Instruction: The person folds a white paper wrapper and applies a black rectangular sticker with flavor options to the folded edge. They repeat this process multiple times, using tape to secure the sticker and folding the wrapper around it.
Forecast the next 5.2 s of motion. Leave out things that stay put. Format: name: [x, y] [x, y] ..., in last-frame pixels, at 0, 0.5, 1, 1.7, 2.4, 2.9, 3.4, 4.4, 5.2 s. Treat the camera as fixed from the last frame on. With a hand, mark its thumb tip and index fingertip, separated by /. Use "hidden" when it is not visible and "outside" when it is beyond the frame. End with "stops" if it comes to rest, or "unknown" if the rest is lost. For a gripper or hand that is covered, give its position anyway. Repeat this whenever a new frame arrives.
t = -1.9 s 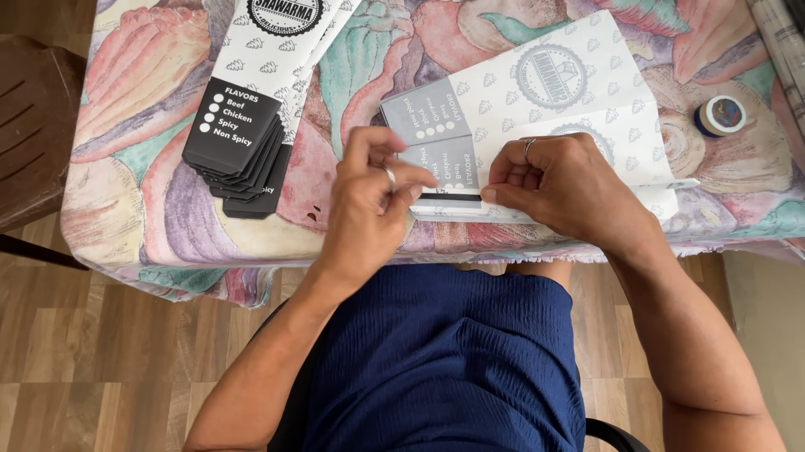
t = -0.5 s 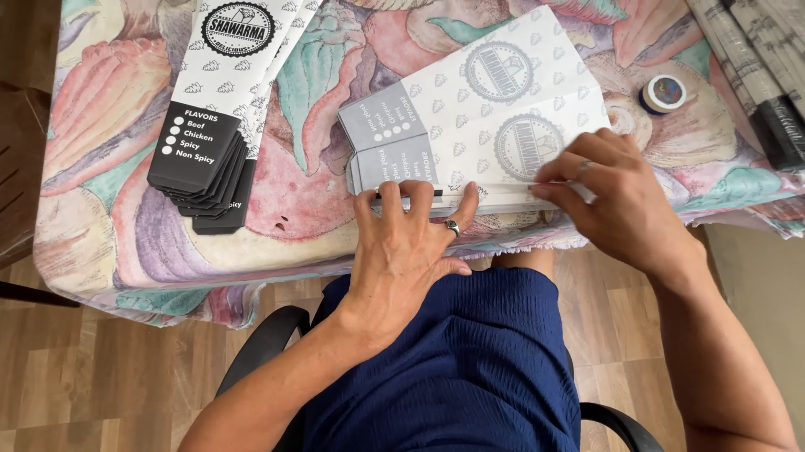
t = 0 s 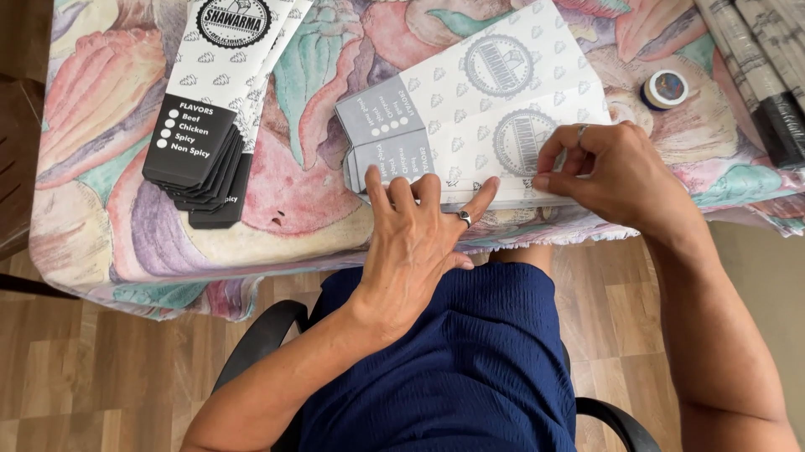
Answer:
small round jar with white rim: [664, 89] [664, 89] [664, 89] [542, 177] [559, 180] [543, 179] [474, 184] [387, 184] [372, 181]
left hand: [467, 264]/[506, 173] [463, 263]/[507, 173] [462, 262]/[505, 171] [467, 259]/[502, 170] [462, 262]/[499, 172] [432, 197]/[480, 170] [456, 239]/[429, 174] [404, 192]/[397, 178] [387, 186]/[390, 164]
right hand: [540, 185]/[545, 176] [574, 180]/[581, 168] [594, 177]/[610, 159] [534, 213]/[539, 179] [555, 213]/[557, 179] [542, 205]/[539, 180] [476, 217]/[471, 166] [497, 189]/[493, 188] [492, 190]/[491, 189]

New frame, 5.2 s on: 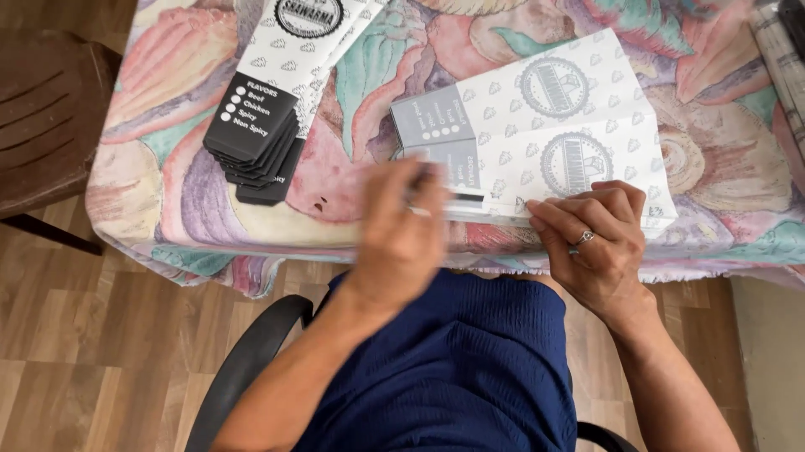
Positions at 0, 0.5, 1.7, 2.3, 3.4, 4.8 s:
white shawarma paper wrapper: [535, 134] [532, 134] [542, 121] [536, 127] [546, 142] [547, 152]
small round jar with white rim: [421, 182] [364, 177] [357, 180] stops
left hand: [434, 189]/[441, 168] [372, 188]/[371, 155] [460, 212]/[462, 207] [502, 231]/[481, 178] [520, 243]/[492, 180] [443, 151]/[441, 160]
right hand: [534, 209]/[533, 208] [532, 215]/[531, 208] [558, 152]/[566, 167] [522, 176]/[529, 188] [538, 49]/[538, 56] [520, 182]/[519, 190]

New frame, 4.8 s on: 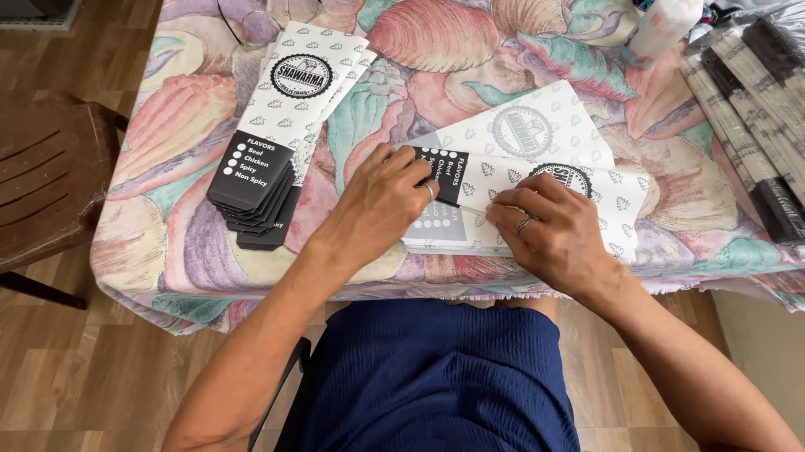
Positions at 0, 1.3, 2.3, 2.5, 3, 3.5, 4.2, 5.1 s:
small round jar with white rim: [350, 216] [350, 216] [350, 216] [350, 216] [350, 216] [350, 216] [414, 157] [436, 161]
left hand: [426, 186]/[426, 195] [422, 175]/[429, 191] [444, 187]/[448, 211] [453, 196]/[453, 214] [496, 234]/[507, 205] [496, 248]/[506, 206] [486, 247]/[521, 211] [488, 248]/[522, 213]
right hand: [498, 211]/[497, 217] [574, 230]/[576, 230] [586, 229]/[587, 228] [583, 233]/[585, 229] [621, 234]/[577, 232] [380, 235]/[367, 207] [410, 165]/[397, 154] [433, 174]/[420, 162]

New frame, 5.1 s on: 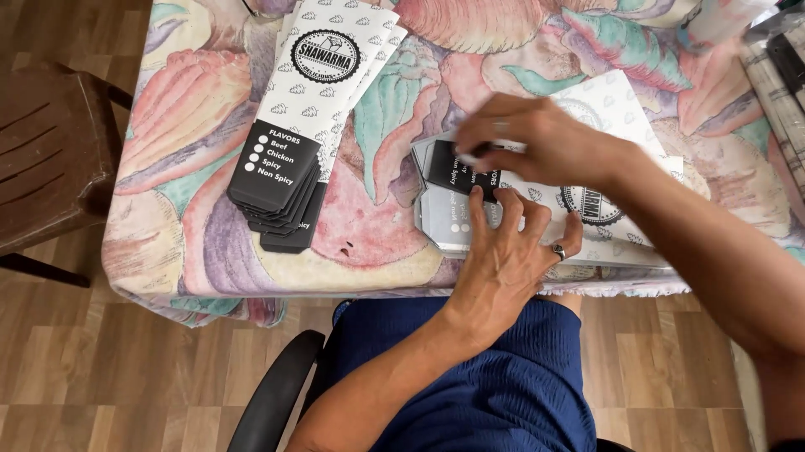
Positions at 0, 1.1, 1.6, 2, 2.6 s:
white shawarma paper wrapper: [553, 191] [555, 181] [551, 187] [559, 180] [426, 51]
small round jar with white rim: [474, 152] [608, 175] [528, 144] [716, 166] [718, 167]
left hand: [526, 249]/[570, 215] [537, 280]/[574, 211] [533, 277]/[567, 213] [535, 216]/[574, 202] [335, 58]/[361, 53]
right hand: [473, 169]/[460, 155] [608, 196]/[602, 176] [527, 160]/[518, 139] [712, 177]/[719, 165] [707, 184]/[727, 162]

